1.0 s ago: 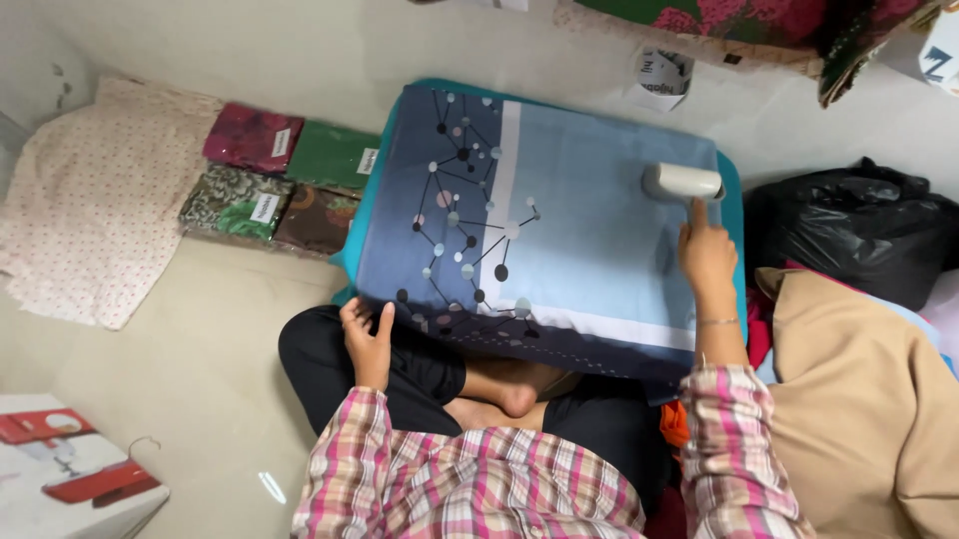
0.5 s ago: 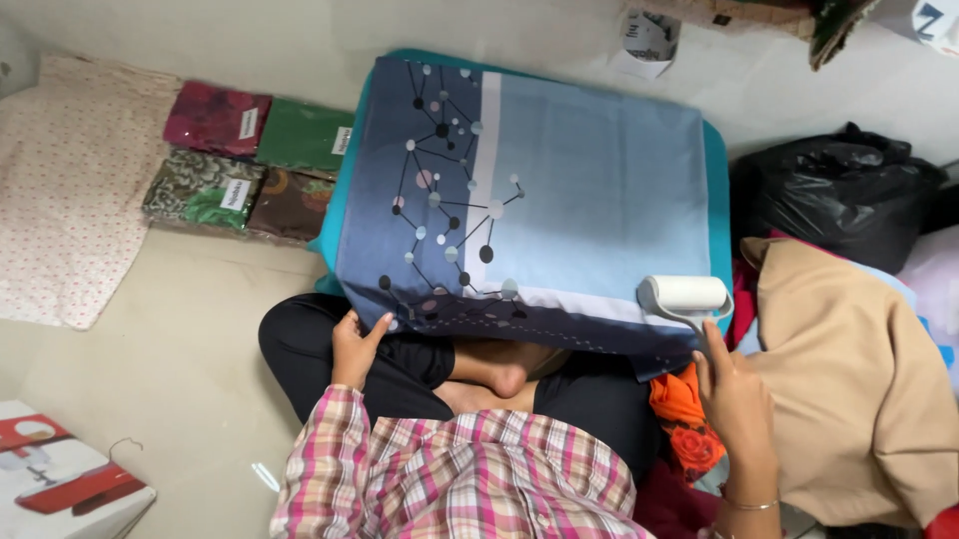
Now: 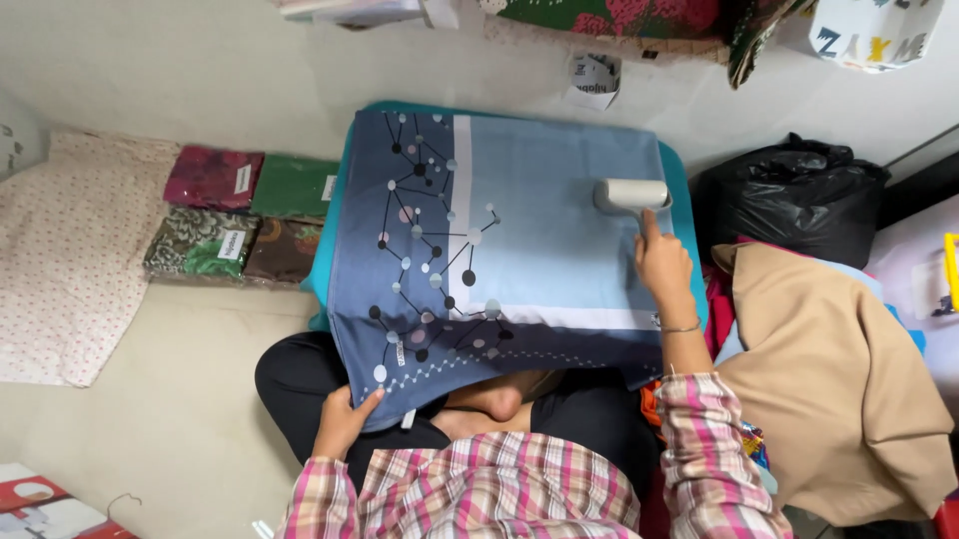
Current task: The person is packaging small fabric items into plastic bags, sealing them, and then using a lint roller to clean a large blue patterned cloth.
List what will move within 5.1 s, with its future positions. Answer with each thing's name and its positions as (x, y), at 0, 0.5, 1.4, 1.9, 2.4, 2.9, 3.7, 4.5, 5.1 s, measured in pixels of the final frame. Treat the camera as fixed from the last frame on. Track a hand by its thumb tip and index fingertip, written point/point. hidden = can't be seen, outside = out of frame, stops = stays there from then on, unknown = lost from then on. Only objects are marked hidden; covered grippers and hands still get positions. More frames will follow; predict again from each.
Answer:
white lint roller: (637, 196) (659, 292) (624, 187) (622, 138) (560, 156) (502, 193) (376, 159) (352, 267) (523, 261)
left hand: (381, 390)/(376, 388) (377, 397)/(376, 395) (376, 389)/(377, 391) (375, 389)/(376, 391) (376, 389)/(377, 391) (377, 387)/(380, 389) (369, 366)/(363, 364) (363, 366)/(358, 365) (433, 271)/(415, 239)
right hand: (637, 242)/(648, 212) (676, 348)/(680, 312) (631, 226)/(639, 198) (624, 171)/(634, 147) (573, 192)/(577, 165) (519, 229)/(520, 198) (403, 192)/(401, 166) (405, 300)/(378, 273) (558, 306)/(547, 273)

